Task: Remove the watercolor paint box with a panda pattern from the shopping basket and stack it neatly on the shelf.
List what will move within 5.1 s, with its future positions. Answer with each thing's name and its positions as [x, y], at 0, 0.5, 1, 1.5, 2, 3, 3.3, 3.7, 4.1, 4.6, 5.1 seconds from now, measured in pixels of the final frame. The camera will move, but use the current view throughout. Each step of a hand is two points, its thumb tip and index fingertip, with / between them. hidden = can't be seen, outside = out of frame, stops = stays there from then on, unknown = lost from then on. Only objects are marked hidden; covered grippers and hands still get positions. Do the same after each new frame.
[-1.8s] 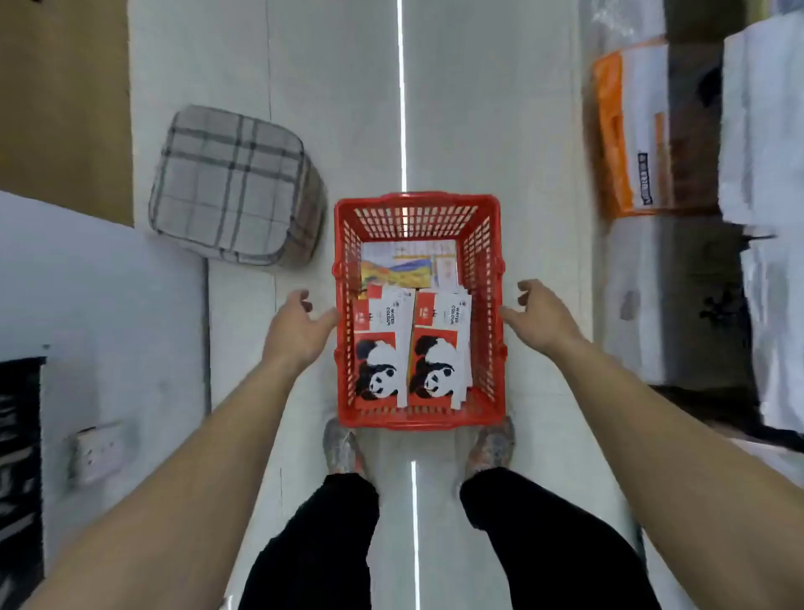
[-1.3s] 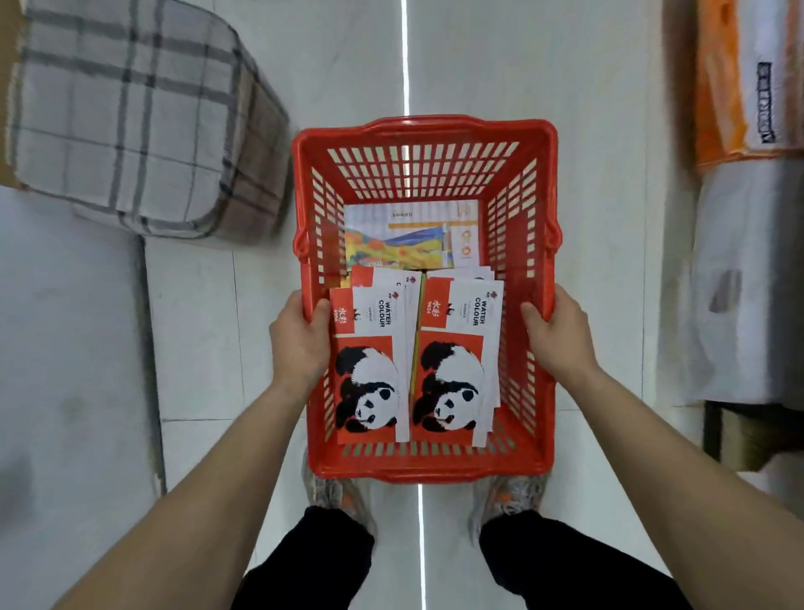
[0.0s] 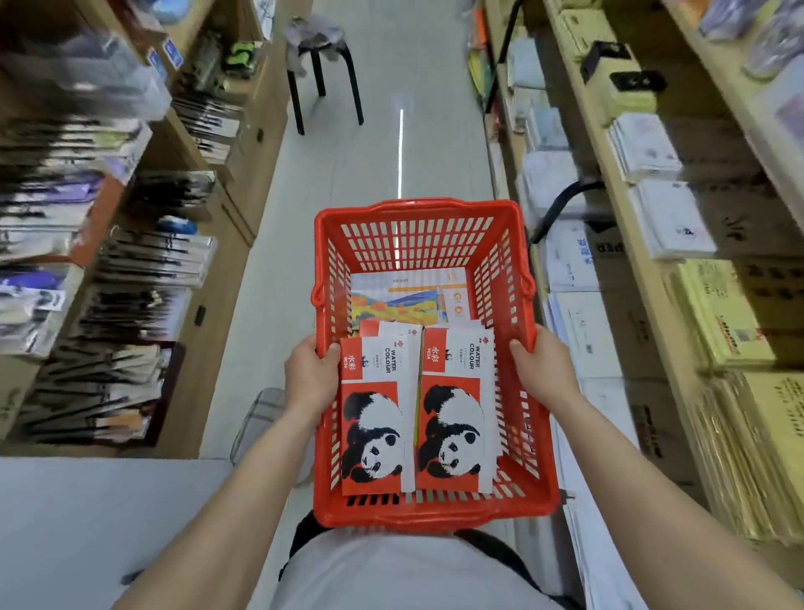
red plastic shopping basket: [430, 365] [408, 141] outside outside outside outside outside stops
stack of panda watercolor boxes: [456, 407] [456, 407] [456, 407] [456, 407] [456, 407] [456, 407] [456, 407] outside outside outside outside
left hand: [334, 338]/[341, 343] [333, 118]/[338, 127] outside outside outside outside outside outside outside outside outside
right hand: [516, 340]/[511, 336] [474, 123]/[471, 129] outside outside outside outside outside outside outside outside outside

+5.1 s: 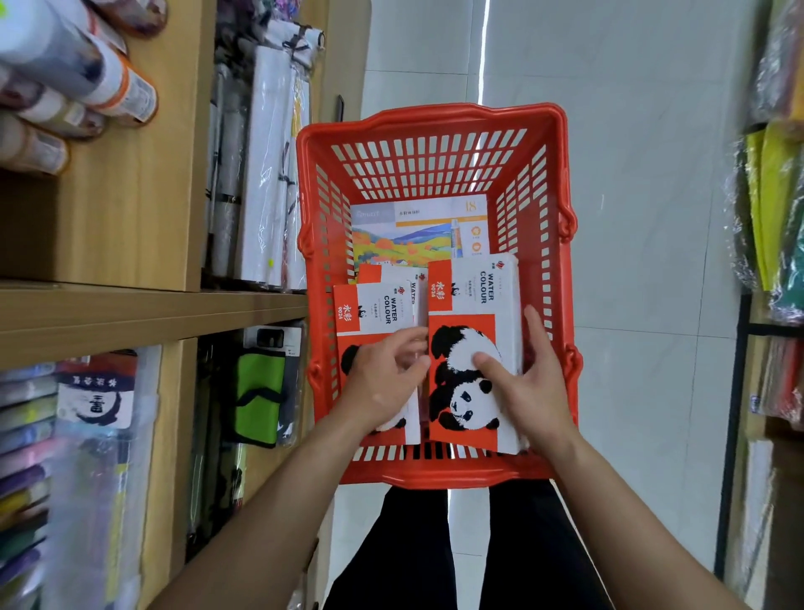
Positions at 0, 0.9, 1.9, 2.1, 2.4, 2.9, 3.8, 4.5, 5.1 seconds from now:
stack of panda watercolor boxes: [476, 352] [489, 377] [491, 359] [490, 356] [500, 349] [472, 338] hidden hidden hidden
stack of panda watercolor boxes: [378, 335] [378, 363] [406, 363] [404, 363] [386, 394] outside hidden hidden hidden
left hand: [424, 355]/[427, 326] [384, 327]/[404, 277] [418, 352]/[394, 299] [416, 347]/[388, 290] [394, 364]/[350, 292] outside unknown
right hand: [476, 357]/[517, 302] [493, 379]/[524, 324] [486, 360]/[513, 312] [484, 358]/[513, 309] [508, 371]/[527, 324] [537, 469]/[527, 347] unknown

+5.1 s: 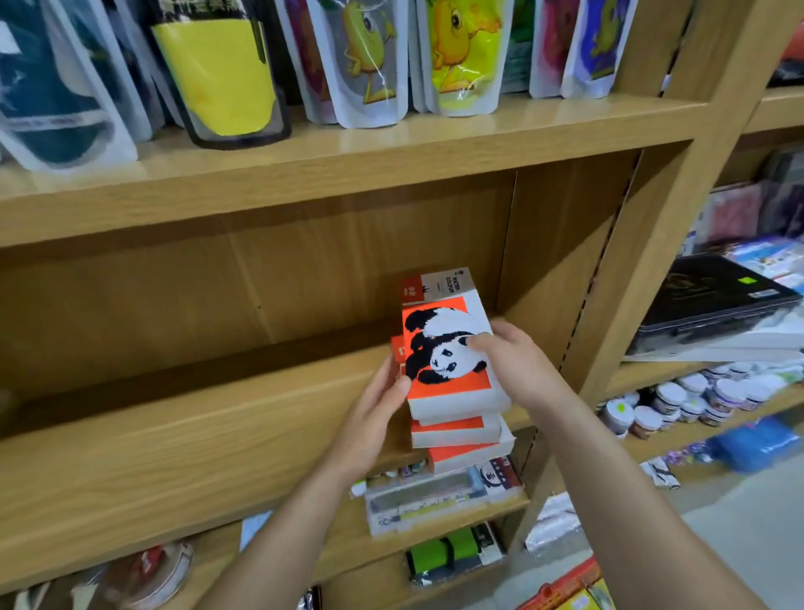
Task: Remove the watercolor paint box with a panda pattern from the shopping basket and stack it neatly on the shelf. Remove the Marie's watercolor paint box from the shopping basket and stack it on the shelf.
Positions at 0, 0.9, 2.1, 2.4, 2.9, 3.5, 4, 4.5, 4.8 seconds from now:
stack of panda watercolor boxes: [462, 440] [506, 370] [500, 358] [501, 356] [498, 358] hidden hidden hidden hidden
stack of panda watercolor boxes: [450, 346] [505, 291] [497, 292] [497, 289] [498, 295] hidden hidden hidden hidden
left hand: [417, 376]/[403, 347] [510, 329]/[457, 313] [508, 380]/[461, 316] [508, 392]/[463, 322] [486, 421]/[484, 385] outside/[580, 605] outside outside outside
right hand: [466, 333]/[466, 329] [539, 374]/[548, 357] [524, 385]/[559, 338] [506, 390]/[549, 347] [547, 448]/[574, 405] outside outside outside outside

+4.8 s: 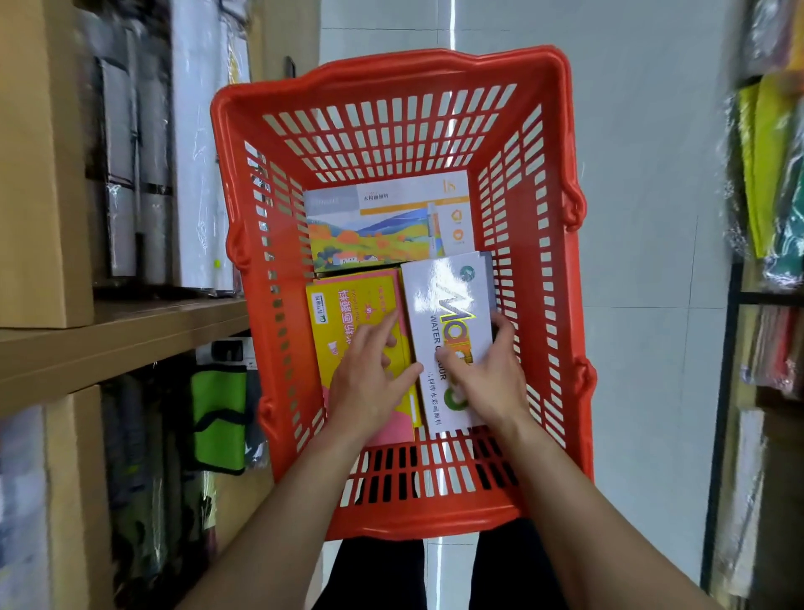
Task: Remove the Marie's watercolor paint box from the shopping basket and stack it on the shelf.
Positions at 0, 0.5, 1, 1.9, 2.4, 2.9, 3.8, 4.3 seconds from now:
stack of white Marie's watercolor boxes: [451, 340] [454, 340] [452, 340] [446, 350] [440, 353] [440, 358] [466, 366] hidden
left hand: [420, 363]/[396, 306] [423, 363]/[398, 307] [422, 362]/[397, 305] [414, 359]/[400, 308] [407, 358]/[394, 307] [408, 359]/[393, 310] [425, 381]/[402, 292] unknown
right hand: [438, 349]/[485, 316] [443, 346]/[471, 313] [439, 341]/[473, 312] [424, 358]/[479, 309] [425, 354]/[491, 297] [427, 360]/[495, 290] [478, 366]/[473, 276] outside/[386, 301]

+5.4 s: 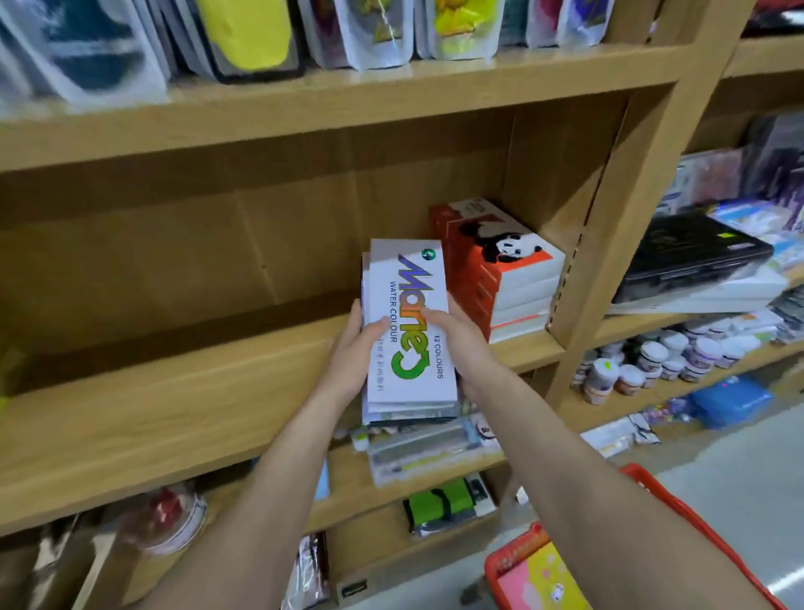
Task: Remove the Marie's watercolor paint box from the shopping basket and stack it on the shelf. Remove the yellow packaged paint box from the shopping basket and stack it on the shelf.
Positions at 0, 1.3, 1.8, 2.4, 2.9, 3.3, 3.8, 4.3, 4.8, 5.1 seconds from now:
red plastic shopping basket: [616, 560] [616, 560] [616, 560] [616, 560] [646, 565] [652, 544] [664, 535] [589, 545] stops
stack of white Marie's watercolor boxes: [410, 327] [438, 287] stops
stack of yellow and pink paint boxes: [543, 584] [543, 584] [543, 584] [543, 584] [546, 590] [551, 585] [575, 601] outside [639, 553] [536, 485]
left hand: [397, 321]/[383, 300] [450, 344]/[409, 294] [531, 497]/[524, 465] [568, 541]/[564, 503] [558, 537]/[568, 509] [561, 543]/[569, 509] [559, 537]/[571, 509] [569, 539]/[564, 514] [622, 548]/[579, 485] [509, 506]/[471, 447]
right hand: [414, 314]/[416, 293] [479, 362]/[484, 332] [650, 517]/[660, 508] outside [555, 572]/outside [565, 566]/[585, 595] [584, 587]/[618, 602] [644, 605]/outside [656, 543]/[656, 511] [555, 466]/[547, 425]

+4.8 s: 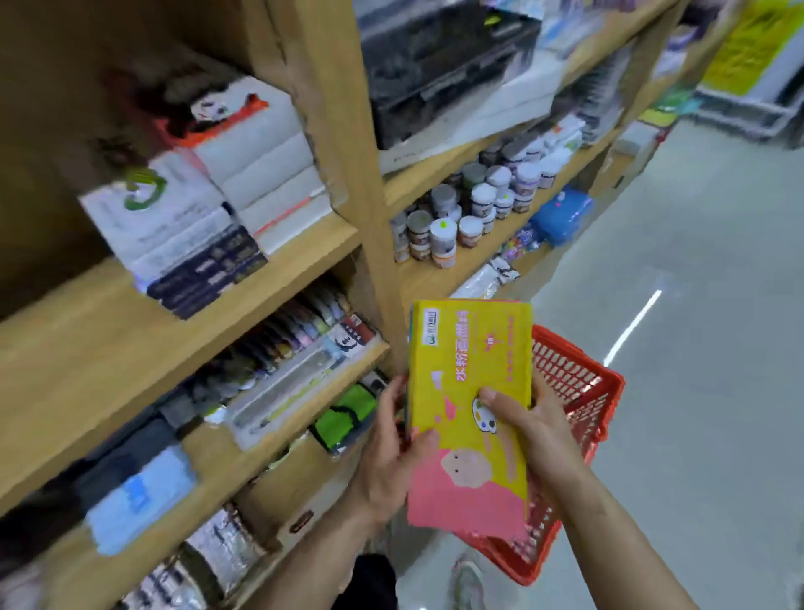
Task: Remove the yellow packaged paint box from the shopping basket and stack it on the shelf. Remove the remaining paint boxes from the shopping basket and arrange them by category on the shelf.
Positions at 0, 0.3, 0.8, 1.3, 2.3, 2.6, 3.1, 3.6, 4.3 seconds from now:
stack of yellow and pink paint boxes: [470, 415] [311, 426] outside outside outside outside [43, 306] hidden hidden
left hand: [444, 427]/[410, 373] [273, 470]/[224, 411] outside outside [30, 356]/outside [13, 349]/outside [308, 454]/[295, 427] [456, 411]/[444, 389] [457, 404]/[448, 364]
right hand: [480, 401]/[484, 364] [314, 396]/[316, 340] outside outside/[13, 324] [139, 378]/[162, 311] [147, 386]/[158, 318] [448, 399]/[468, 373] [524, 452]/[536, 447] [480, 454]/[496, 465]

